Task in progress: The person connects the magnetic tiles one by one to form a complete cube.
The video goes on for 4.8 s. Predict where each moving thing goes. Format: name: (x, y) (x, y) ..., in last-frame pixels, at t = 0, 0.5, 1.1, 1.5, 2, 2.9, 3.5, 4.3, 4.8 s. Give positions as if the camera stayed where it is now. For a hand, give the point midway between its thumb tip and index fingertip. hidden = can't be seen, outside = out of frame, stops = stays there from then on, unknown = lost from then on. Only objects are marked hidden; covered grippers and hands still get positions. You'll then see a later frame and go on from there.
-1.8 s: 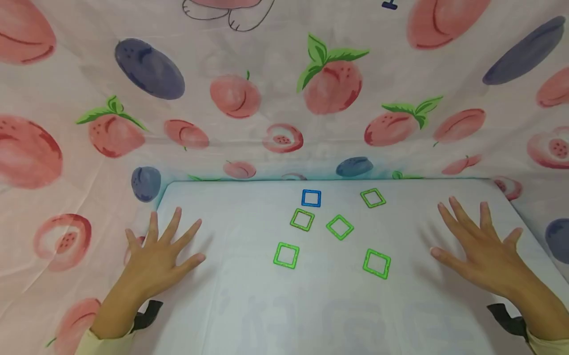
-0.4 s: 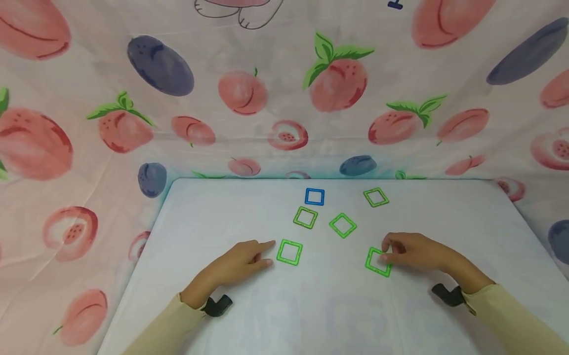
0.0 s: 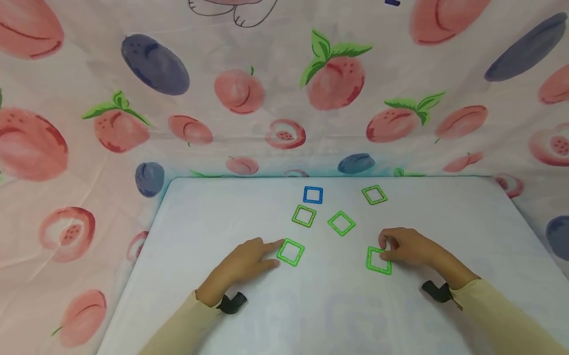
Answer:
green square magnetic tile: (290, 252) (309, 258) stops
green square magnetic tile: (379, 260) (380, 260) (362, 261) (356, 253) (343, 249) (331, 249) (321, 250) (320, 249) (317, 249)
left hand: (284, 253) (307, 253) (306, 257) stops
right hand: (381, 254) (385, 254) (374, 257) (362, 254) (346, 254) (334, 253) (325, 254) stops

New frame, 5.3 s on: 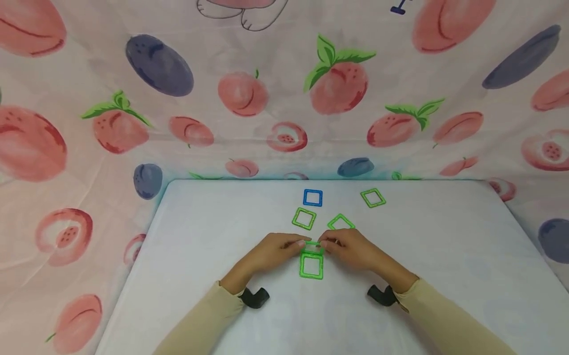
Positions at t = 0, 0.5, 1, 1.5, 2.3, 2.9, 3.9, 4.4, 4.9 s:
green square magnetic tile: (312, 248) (313, 250) (312, 250) (311, 250) (311, 249) (312, 249) (301, 258) stops
green square magnetic tile: (340, 224) (340, 224) (341, 227) (338, 235) (331, 250) (328, 251) (313, 246) stops
left hand: (309, 243) (307, 255) (308, 256) (308, 257) (308, 257) (308, 258) (310, 242) (308, 248) (308, 249)
right hand: (321, 246) (331, 232) (348, 237) (341, 245) (333, 248) (330, 247) (318, 244) (320, 237) (373, 203)

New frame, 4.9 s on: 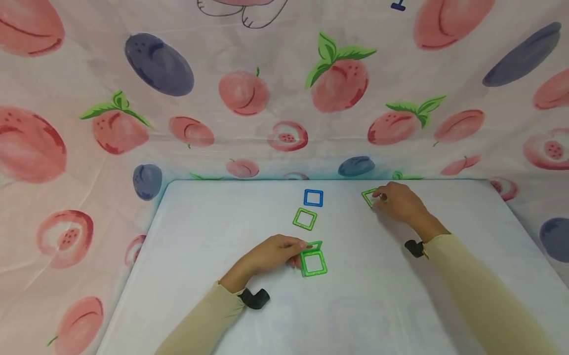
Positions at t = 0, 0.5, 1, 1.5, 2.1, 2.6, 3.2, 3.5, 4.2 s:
green magnetic tile with red back: (373, 197) (373, 203) (366, 217) (351, 241) (330, 252) (327, 253) (327, 252) (326, 252) (322, 244)
right hand: (374, 202) (373, 210) (370, 226) (352, 242) (325, 249) (326, 248) (329, 262) (327, 262) (324, 252)

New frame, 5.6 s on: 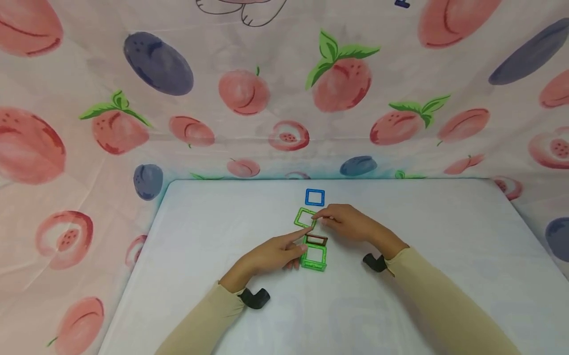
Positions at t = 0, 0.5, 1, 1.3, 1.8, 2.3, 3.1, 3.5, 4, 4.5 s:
lime green square magnetic tile: (306, 219) (329, 223) (339, 234) (338, 240) (336, 254) (328, 252) stops
left hand: (312, 238) (311, 238) (312, 238) (312, 238) (311, 238) (312, 240) (311, 249) (310, 250) (310, 250) (313, 247)
right hand: (318, 221) (332, 233) (341, 244) (343, 251) (335, 255) (328, 252) (323, 244) (322, 242) (319, 251) (319, 252)

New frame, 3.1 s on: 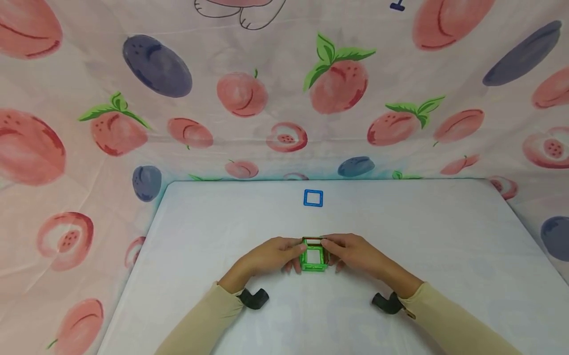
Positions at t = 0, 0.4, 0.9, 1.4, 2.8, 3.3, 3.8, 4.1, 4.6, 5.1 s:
blue square magnetic tile: (313, 198) (313, 198) (313, 198) (313, 198) (323, 218) (311, 249) stops
right hand: (321, 244) (320, 242) (317, 251) (318, 252) (325, 227) (314, 260) (321, 234) (322, 242) stops

